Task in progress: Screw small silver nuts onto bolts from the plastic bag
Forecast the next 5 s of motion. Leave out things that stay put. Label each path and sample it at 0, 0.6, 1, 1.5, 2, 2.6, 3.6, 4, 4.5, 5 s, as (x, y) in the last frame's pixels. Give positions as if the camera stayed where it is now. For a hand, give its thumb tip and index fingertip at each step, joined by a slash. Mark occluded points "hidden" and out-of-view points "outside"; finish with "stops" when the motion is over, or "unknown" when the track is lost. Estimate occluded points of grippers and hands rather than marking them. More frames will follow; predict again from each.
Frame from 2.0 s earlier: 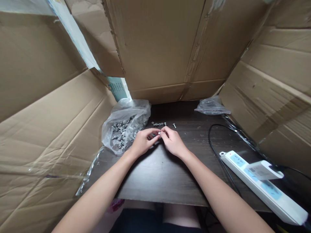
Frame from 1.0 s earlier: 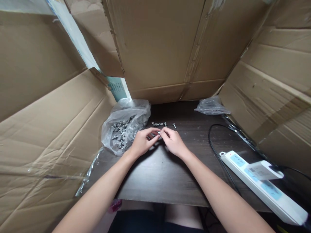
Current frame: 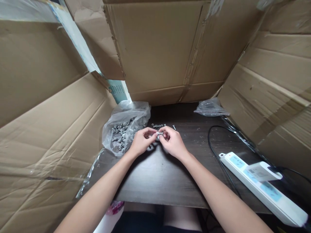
left hand: (159, 134)/(158, 133) (159, 136)/(158, 134) (158, 138)/(160, 133) (127, 125)/(123, 127) (125, 127)/(124, 126) (156, 138)/(157, 132) (157, 136)/(157, 134) stops
right hand: (160, 136)/(159, 135) (161, 135)/(160, 138) (159, 133)/(163, 141) (161, 131)/(162, 139) (166, 132)/(165, 134) (164, 134)/(162, 134) (161, 127)/(160, 127) (163, 128)/(163, 129) (162, 132)/(162, 132) (159, 132)/(161, 133)

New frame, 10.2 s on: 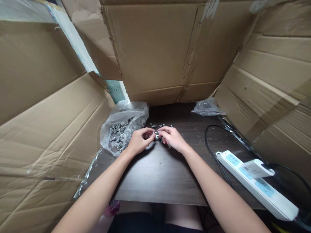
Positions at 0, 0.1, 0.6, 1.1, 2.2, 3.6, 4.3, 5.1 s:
right hand: (159, 132)/(157, 133) (159, 132)/(158, 135) (161, 132)/(159, 135) (163, 134)/(157, 131) (163, 137)/(157, 132) (162, 134)/(156, 136) (163, 134)/(157, 136) (163, 134)/(156, 125)

